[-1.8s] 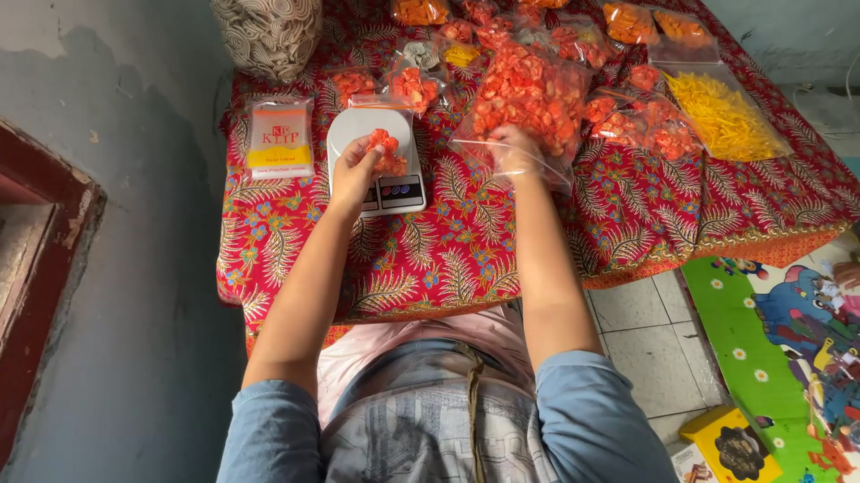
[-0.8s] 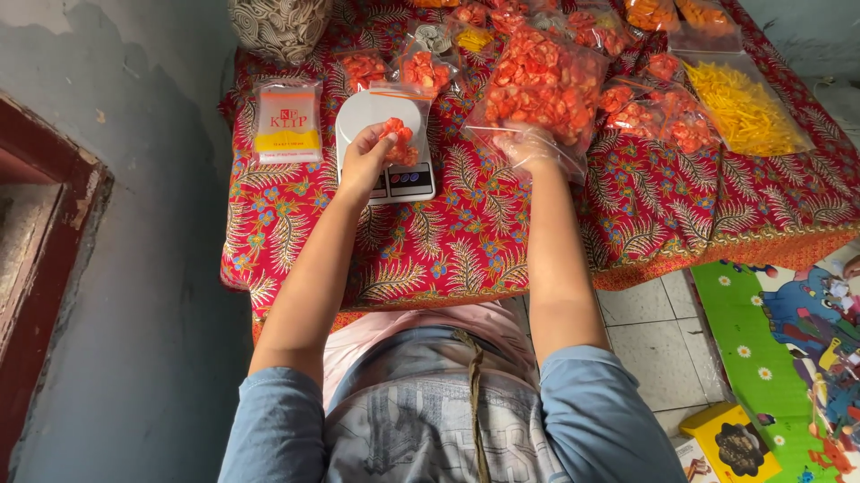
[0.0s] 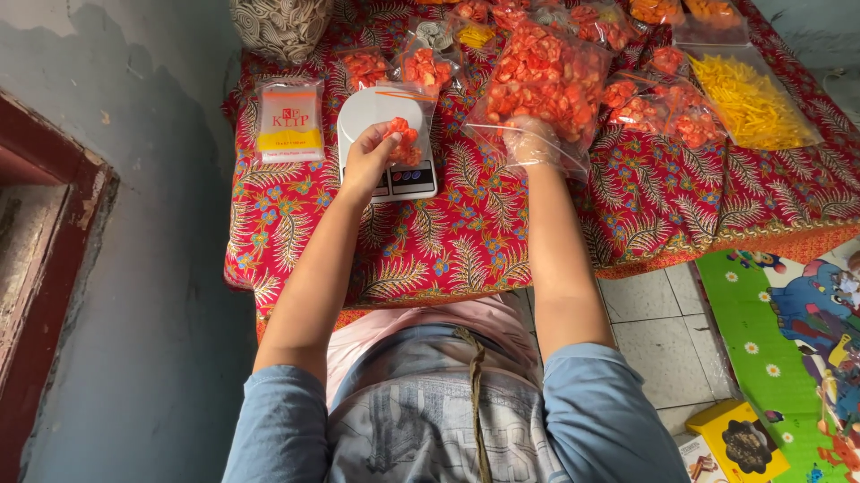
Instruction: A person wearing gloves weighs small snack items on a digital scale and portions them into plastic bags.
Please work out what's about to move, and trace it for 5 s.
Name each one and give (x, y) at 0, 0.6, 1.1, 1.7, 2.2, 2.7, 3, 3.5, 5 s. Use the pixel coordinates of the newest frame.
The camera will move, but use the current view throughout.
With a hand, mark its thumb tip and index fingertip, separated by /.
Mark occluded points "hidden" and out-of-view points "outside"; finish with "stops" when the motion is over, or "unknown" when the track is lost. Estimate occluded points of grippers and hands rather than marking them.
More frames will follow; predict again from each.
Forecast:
small zip bag of orange snacks: (404, 130) (405, 131) (412, 135) (415, 139) (438, 173) (437, 176) (436, 178) (433, 178) (443, 176)
handful of orange snack pieces: hidden hidden hidden hidden (501, 143) (480, 154) (469, 160) (465, 161) (463, 165)
left hand: (402, 134)/(402, 123) (401, 134)/(401, 124) (415, 147)/(409, 128) (413, 149)/(412, 132) (427, 175)/(436, 151) (427, 181)/(438, 156) (425, 178)/(434, 153) (426, 178)/(434, 153) (433, 180)/(440, 154)
right hand: (506, 130)/(504, 126) (496, 131)/(498, 129) (502, 133)/(503, 132) (509, 124)/(512, 118) (498, 137)/(491, 138) (479, 150)/(472, 153) (471, 157)/(466, 160) (468, 155)/(462, 153) (466, 155)/(463, 129)

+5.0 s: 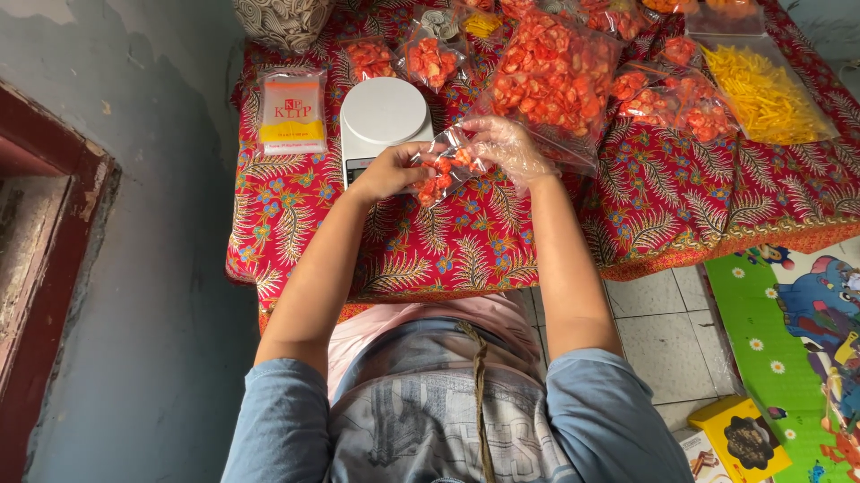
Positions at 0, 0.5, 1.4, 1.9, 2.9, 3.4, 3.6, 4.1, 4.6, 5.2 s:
small zip bag of orange snacks: (445, 170) (448, 174) (432, 134) (435, 140) (442, 155) (444, 157) (447, 159) (426, 139) (388, 111) (389, 119)
left hand: (435, 175)/(442, 149) (436, 184)/(443, 155) (416, 138)/(420, 120) (435, 162)/(433, 142) (438, 167)/(441, 144) (438, 181)/(441, 157) (443, 184)/(443, 162) (411, 138)/(409, 128) (396, 125)/(391, 111) (399, 123)/(391, 111)
right hand: (469, 149)/(465, 123) (465, 152)/(464, 131) (480, 120)/(472, 107) (455, 147)/(453, 140) (449, 140)/(457, 126) (458, 134)/(463, 116) (459, 126)/(465, 107) (471, 150)/(471, 145) (512, 157)/(526, 135) (522, 135)/(540, 112)

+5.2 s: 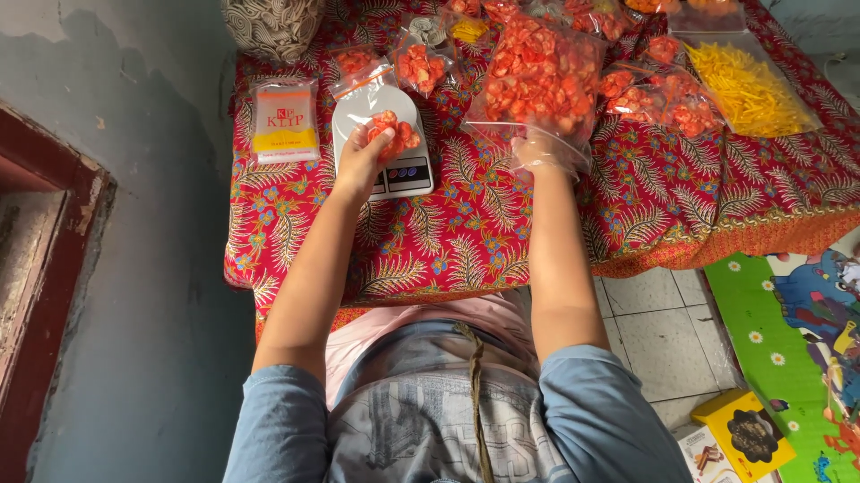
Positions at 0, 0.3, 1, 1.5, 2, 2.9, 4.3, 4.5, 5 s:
small zip bag of orange snacks: (382, 122) (384, 121) (404, 135) (407, 138) (405, 140) (419, 142) stops
handful of orange snack pieces: hidden hidden hidden hidden hidden (486, 150) (454, 107) stops
left hand: (392, 126)/(384, 114) (396, 132)/(385, 115) (415, 152)/(406, 123) (417, 155)/(409, 126) (415, 154)/(411, 131) (422, 165)/(421, 134) stops
right hand: (515, 135)/(532, 112) (516, 127)/(507, 102) (501, 135)/(507, 127) (502, 132)/(507, 128) (502, 123)/(507, 124) (483, 140)/(478, 144) (455, 116)/(444, 99) (457, 109)/(439, 97) (449, 112)/(439, 97)

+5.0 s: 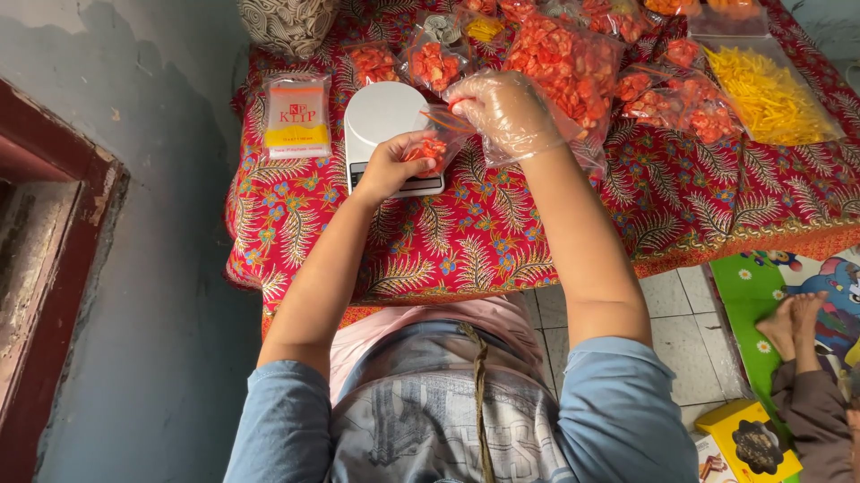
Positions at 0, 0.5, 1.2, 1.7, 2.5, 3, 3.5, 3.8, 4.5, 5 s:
small zip bag of orange snacks: (433, 145) (431, 146) (431, 146) (414, 134) (428, 147) stops
handful of orange snack pieces: (460, 105) (452, 111) (445, 100) (448, 83) (432, 104) (444, 113) hidden hidden hidden hidden
left hand: (428, 166)/(434, 135) (427, 166)/(433, 134) (429, 165)/(434, 134) (418, 146)/(420, 115) (430, 164)/(437, 146) (429, 163)/(437, 142) (429, 164)/(436, 139) (430, 163)/(437, 138) (428, 155)/(437, 155) (426, 154)/(427, 151)
right hand: (460, 110)/(451, 95) (455, 109)/(454, 99) (445, 108)/(439, 97) (457, 91)/(445, 76) (440, 100)/(433, 95) (456, 113)/(447, 100) (446, 100)/(442, 92) (441, 111)/(432, 103) (443, 111)/(444, 108) (441, 122)/(447, 117)

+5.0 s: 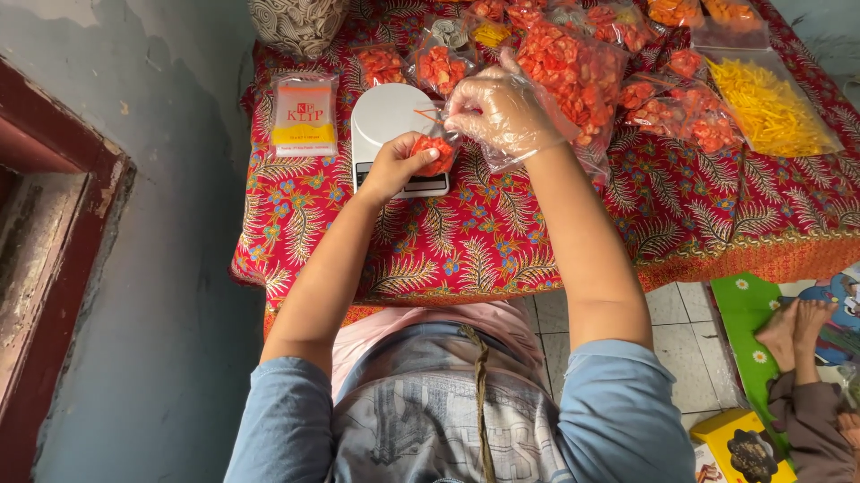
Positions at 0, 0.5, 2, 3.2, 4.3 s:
left hand: (433, 154)/(434, 152) (428, 148)/(435, 134) stops
right hand: (450, 123)/(456, 118) (470, 77)/(469, 55) (472, 130)/(478, 125) (440, 140)/(449, 124) (436, 149)/(437, 132)

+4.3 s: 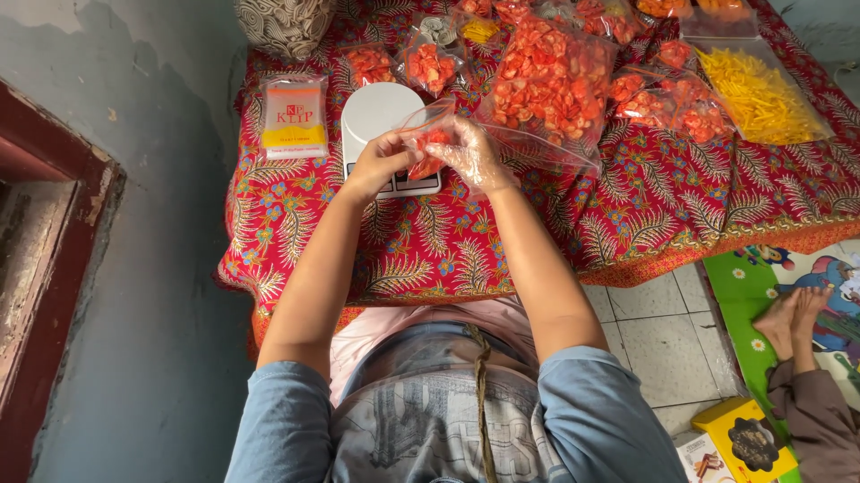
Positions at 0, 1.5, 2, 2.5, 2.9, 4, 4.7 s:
small zip bag of orange snacks: (429, 144) (425, 148) (424, 135) (421, 135) (418, 138) (389, 124) (388, 128)
left hand: (421, 157)/(424, 140) (414, 146)/(419, 143) (429, 149)/(425, 126) (429, 158)/(421, 126) (434, 162)/(425, 138) (406, 138)/(394, 120) (402, 143)/(392, 125)
right hand: (427, 149)/(427, 132) (426, 156)/(429, 140) (422, 154)/(426, 134) (426, 140)/(430, 127) (429, 139)/(434, 123) (506, 131)/(521, 103) (534, 135)/(530, 111)

